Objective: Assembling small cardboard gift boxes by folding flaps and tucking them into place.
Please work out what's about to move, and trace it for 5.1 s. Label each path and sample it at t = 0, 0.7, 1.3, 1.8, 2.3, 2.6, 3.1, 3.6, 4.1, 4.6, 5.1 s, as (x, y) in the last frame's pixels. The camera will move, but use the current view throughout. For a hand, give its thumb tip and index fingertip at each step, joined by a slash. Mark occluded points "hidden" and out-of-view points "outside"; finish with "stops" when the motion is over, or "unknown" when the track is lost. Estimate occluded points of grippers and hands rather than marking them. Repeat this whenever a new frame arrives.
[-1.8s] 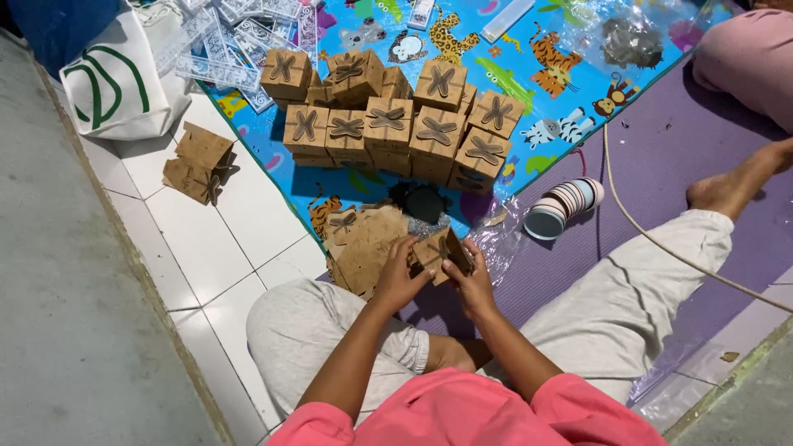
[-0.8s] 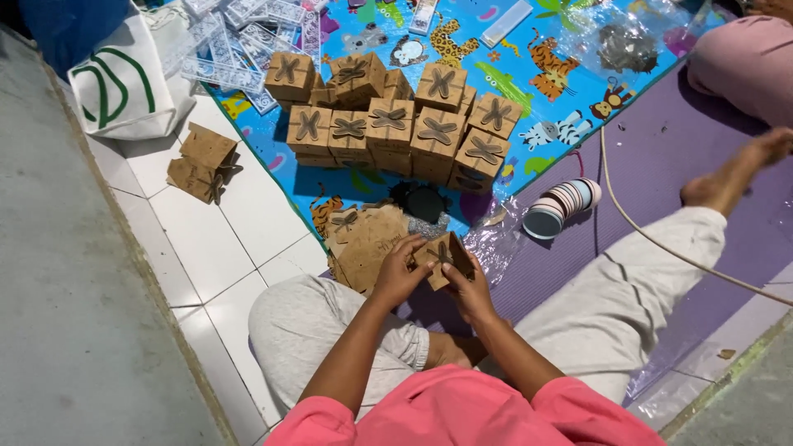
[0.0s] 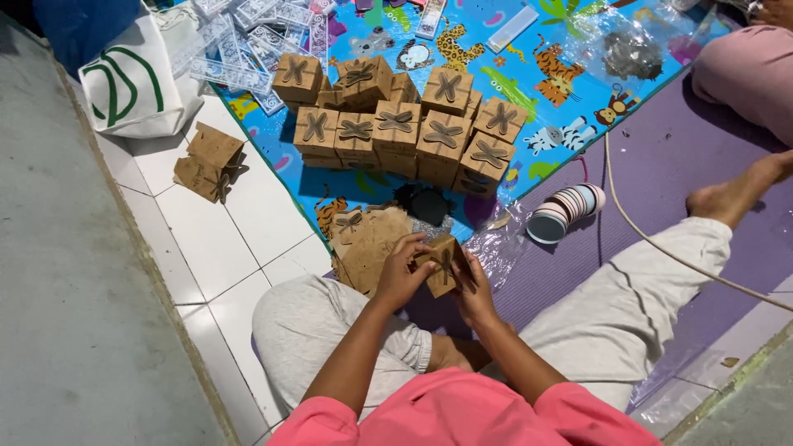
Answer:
small brown cardboard gift box: (444, 264) (448, 268) (438, 268) (439, 276) (440, 283) (443, 283) (439, 277) stops
left hand: (435, 262)/(432, 250) (447, 280)/(448, 271) (438, 272)/(436, 267) (441, 277)/(438, 274) (440, 288)/(441, 282) (446, 286)/(444, 283) (438, 272)/(433, 274) (438, 274)/(433, 275) (434, 274)/(431, 277) stops
right hand: (454, 259)/(459, 248) (466, 254)/(461, 245) (454, 268)/(465, 236) (447, 275)/(442, 256) (443, 277)/(435, 266) (451, 276)/(442, 268) (452, 275)/(448, 270) (447, 280)/(445, 275) stops

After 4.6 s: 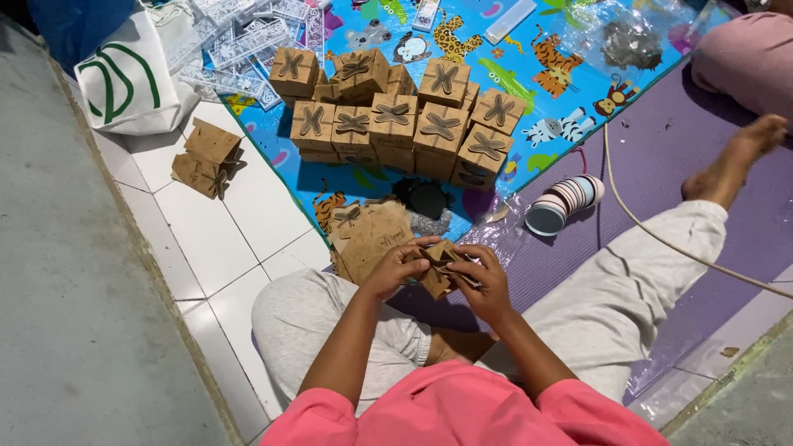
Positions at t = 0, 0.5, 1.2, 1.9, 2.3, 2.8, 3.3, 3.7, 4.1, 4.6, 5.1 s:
small brown cardboard gift box: (439, 268) (439, 268) (437, 268) (434, 272) (433, 272) (431, 271) (433, 267) (435, 274) (437, 276) (443, 263) (464, 250)
left hand: (432, 266)/(431, 267) (431, 266)/(431, 267) (427, 258)/(429, 260) (425, 256)/(421, 266) (429, 255)/(425, 264) (429, 257)/(423, 264) (431, 258)/(425, 259) (437, 264)/(431, 266) (438, 267)/(435, 264) (440, 260)/(432, 236) (450, 276)/(442, 255)
right hand: (450, 270)/(448, 265) (447, 274)/(444, 268) (447, 275)/(445, 270) (451, 276)/(443, 274) (445, 278)/(442, 273) (440, 279)/(439, 274) (438, 273)/(440, 269) (441, 274)/(446, 269) (443, 275)/(447, 273) (453, 257)/(454, 260) (466, 255)/(474, 253)

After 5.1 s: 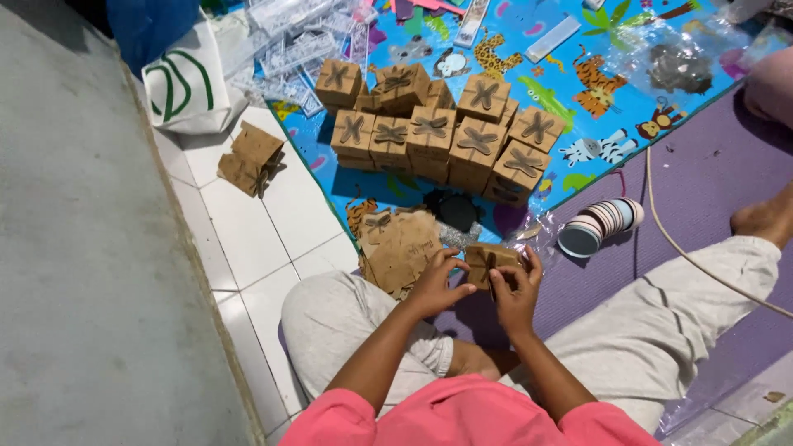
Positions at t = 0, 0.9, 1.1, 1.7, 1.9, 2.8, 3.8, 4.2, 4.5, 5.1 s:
small brown cardboard gift box: (491, 266) (479, 268) (476, 268) stops
left hand: (474, 291)/(467, 270) (470, 279)/(463, 275) (466, 276)/(461, 273) (462, 276)/(460, 277) (463, 276)/(460, 277) (464, 280)/(461, 282) (465, 279)/(461, 281) (461, 275)/(457, 277) (457, 272)/(454, 274) (459, 268)/(456, 270)
right hand: (492, 272)/(500, 271) (474, 282)/(479, 279) (472, 282)/(477, 278) (474, 280)/(478, 281) (472, 281)/(477, 283) (471, 281)/(476, 285) (475, 278)/(483, 279) (473, 278)/(483, 279) (469, 281)/(478, 281) (468, 284)/(477, 284)

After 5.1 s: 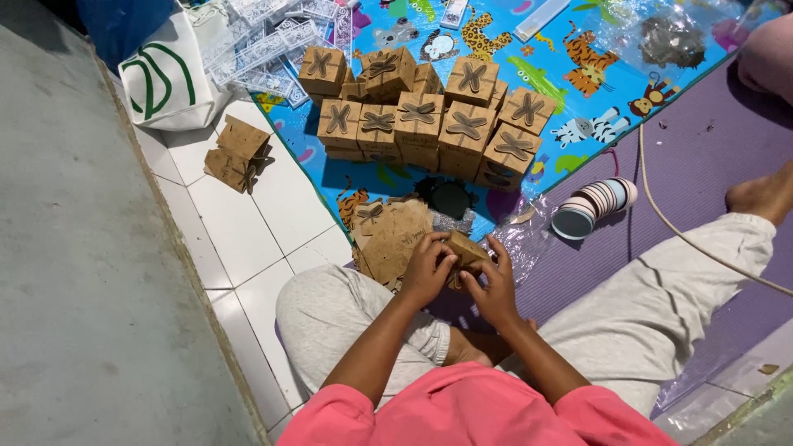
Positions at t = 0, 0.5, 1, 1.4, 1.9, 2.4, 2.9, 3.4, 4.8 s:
small brown cardboard gift box: (465, 256) (460, 259) (464, 263) (459, 265) (459, 264) (460, 266) (459, 265) (470, 251) (418, 229)
left hand: (453, 254)/(450, 257) (455, 257)/(451, 259) (455, 254)/(452, 254) (467, 266)/(448, 236) (462, 259)/(449, 236) (459, 257)/(448, 239) (459, 258)/(448, 237) (473, 273)/(445, 229) (387, 228)/(421, 212)
right hand: (462, 271)/(471, 270) (455, 278)/(463, 276) (462, 276)/(493, 236) (461, 277)/(486, 236) (465, 268)/(478, 235) (466, 266)/(478, 232) (465, 267)/(476, 234) (480, 262)/(505, 233) (486, 266)/(497, 241)

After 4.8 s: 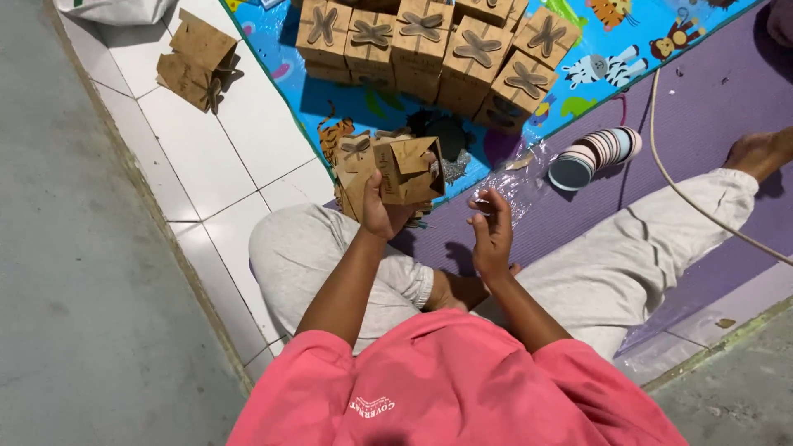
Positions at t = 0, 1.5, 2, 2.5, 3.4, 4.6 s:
small brown cardboard gift box: (409, 171) (448, 212) (443, 209) (445, 214) (445, 221) (444, 226)
left hand: (374, 167)/(413, 151) (443, 188)/(437, 172) (437, 194)/(437, 171) (438, 191)/(439, 177) stops
right hand: (478, 215)/(492, 189) (453, 244)/(457, 196) (436, 245)/(452, 194) (438, 247)/(453, 196) (436, 246)/(452, 200) (456, 227)/(460, 221)

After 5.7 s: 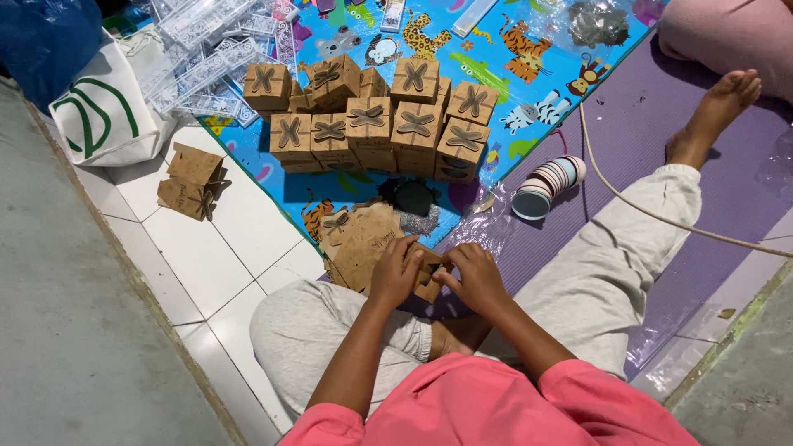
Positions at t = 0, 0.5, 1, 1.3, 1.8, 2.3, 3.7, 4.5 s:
right hand: (438, 274)/(443, 262) (435, 275)/(438, 249) (433, 274)/(435, 246) (433, 271)/(437, 248) (429, 274)/(432, 251) (427, 275)/(430, 252) (436, 267)/(438, 242) (435, 269)/(436, 244)

